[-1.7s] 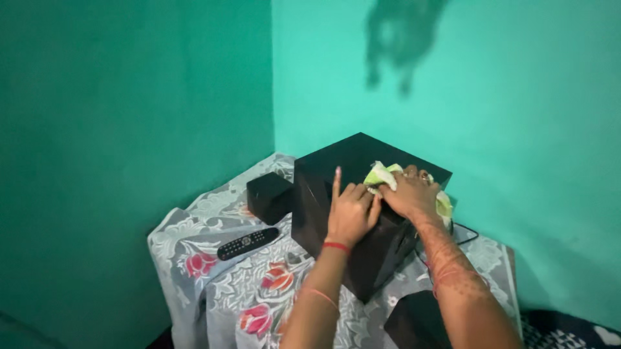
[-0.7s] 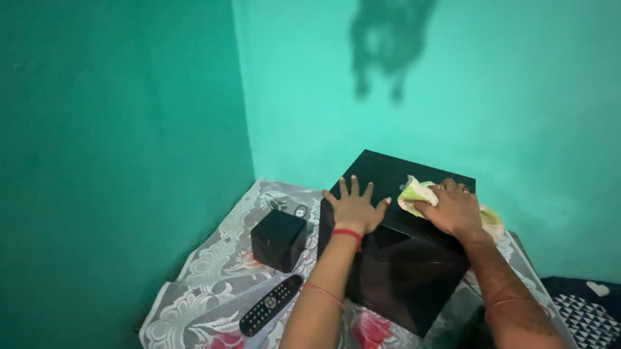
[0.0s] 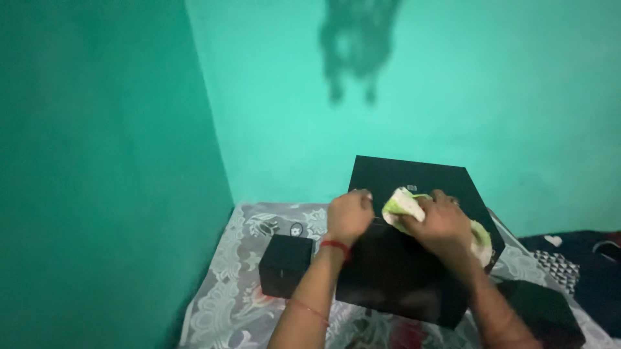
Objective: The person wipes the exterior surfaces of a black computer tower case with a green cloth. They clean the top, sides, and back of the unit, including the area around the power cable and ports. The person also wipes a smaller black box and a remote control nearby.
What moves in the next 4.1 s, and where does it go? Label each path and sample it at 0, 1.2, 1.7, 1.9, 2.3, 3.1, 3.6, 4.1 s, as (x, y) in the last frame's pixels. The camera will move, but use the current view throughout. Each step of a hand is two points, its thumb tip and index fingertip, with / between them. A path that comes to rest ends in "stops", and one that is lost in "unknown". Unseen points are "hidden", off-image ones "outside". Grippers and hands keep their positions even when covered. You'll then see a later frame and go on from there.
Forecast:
large black box-shaped case: (415, 238) (408, 234) (428, 231) (434, 234) stops
green and white cloth: (427, 218) (486, 257) (535, 238) (541, 237) (495, 213) (376, 204) (316, 213) (344, 194)
left hand: (367, 200)/(369, 197) (336, 202)/(342, 194) (399, 221)/(363, 199) (404, 226)/(368, 205) (400, 214)/(379, 193) (365, 167)/(354, 157) (313, 192)/(295, 178) (346, 168)/(329, 160)
right hand: (402, 216)/(418, 199) (461, 267)/(493, 259) (511, 240)/(518, 229) (519, 239)/(526, 231) (494, 231)/(522, 211) (378, 217)/(376, 189) (342, 220)/(343, 187) (387, 204)/(392, 186)

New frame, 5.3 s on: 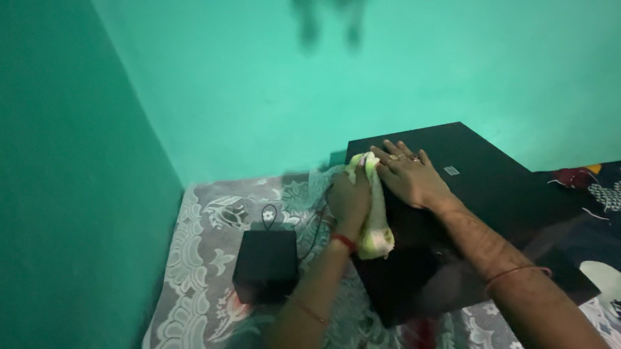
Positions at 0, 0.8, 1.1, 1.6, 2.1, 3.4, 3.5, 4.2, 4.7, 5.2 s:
green and white cloth: (372, 206) (399, 246) (407, 263) (412, 278) (412, 288) (379, 286) (381, 261) (409, 192) (404, 195) (381, 205)
left hand: (363, 159)/(354, 177) (395, 198)/(382, 192) (421, 227)/(391, 208) (425, 267)/(416, 246) (431, 299)/(411, 276) (338, 251)/(392, 264) (342, 241)/(385, 242) (393, 138)/(388, 153) (422, 155)/(385, 131) (403, 163)/(383, 156)
right hand: (380, 172)/(376, 148) (404, 200)/(383, 176) (413, 201)/(394, 184) (433, 244)/(404, 218) (422, 255)/(412, 251) (362, 320)/(387, 253) (377, 287)/(381, 242) (371, 190)/(377, 176) (371, 193)/(377, 175) (343, 211)/(348, 193)

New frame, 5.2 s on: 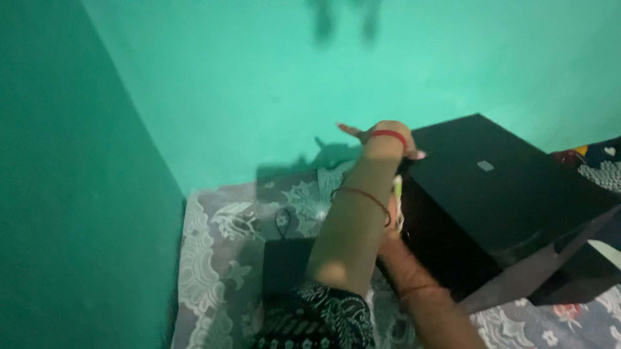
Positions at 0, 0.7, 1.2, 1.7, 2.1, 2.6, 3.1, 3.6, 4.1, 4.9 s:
large black box-shaped case: (490, 213) (483, 209) (484, 211) (485, 207) (484, 210) (481, 207) (477, 212) stops
green and white cloth: (397, 202) (386, 227) (416, 275) (409, 215) (397, 226) (432, 254) (453, 255) (417, 272) (403, 253) (407, 247)
left hand: (426, 156)/(398, 149) (405, 139)/(380, 130) (405, 139)/(379, 127) (403, 143)/(380, 134) (400, 144)/(376, 133) (436, 154)/(365, 138) (448, 168)/(369, 143) (433, 166)/(369, 149) (349, 202)/(356, 201) (351, 218)/(370, 216)
right hand: (355, 211)/(359, 191) (358, 238)/(360, 223) (385, 286)/(385, 275) (373, 209)/(382, 187) (371, 226)/(373, 216) (400, 273)/(394, 254) (411, 267)/(403, 236) (385, 279)/(383, 250) (376, 273)/(368, 250) (376, 259)/(376, 233)

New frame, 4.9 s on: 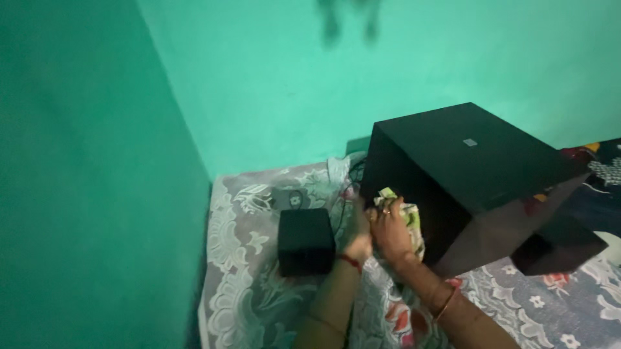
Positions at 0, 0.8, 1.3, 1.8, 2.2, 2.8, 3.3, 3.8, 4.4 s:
large black box-shaped case: (468, 189) (465, 165) (451, 177) (438, 184) (441, 176) (435, 185) (433, 184) (435, 185) (445, 184)
green and white cloth: (405, 219) (488, 243) (562, 185) (529, 187) (552, 182) (539, 183) (537, 189) (542, 183) (548, 179)
left hand: (357, 199)/(374, 199) (450, 168)/(417, 155) (483, 192)/(417, 173) (411, 156)/(383, 158) (443, 167)/(420, 155) (468, 182)/(454, 168) (469, 188)/(452, 171) (479, 186)/(452, 167) (478, 183)/(448, 162)
right hand: (377, 229)/(377, 208) (450, 265)/(453, 252) (559, 175)/(589, 156) (517, 171)/(552, 150) (533, 171)/(559, 147) (523, 180)/(524, 157) (517, 185)/(518, 161) (522, 184)/(518, 160) (535, 180)/(533, 145)

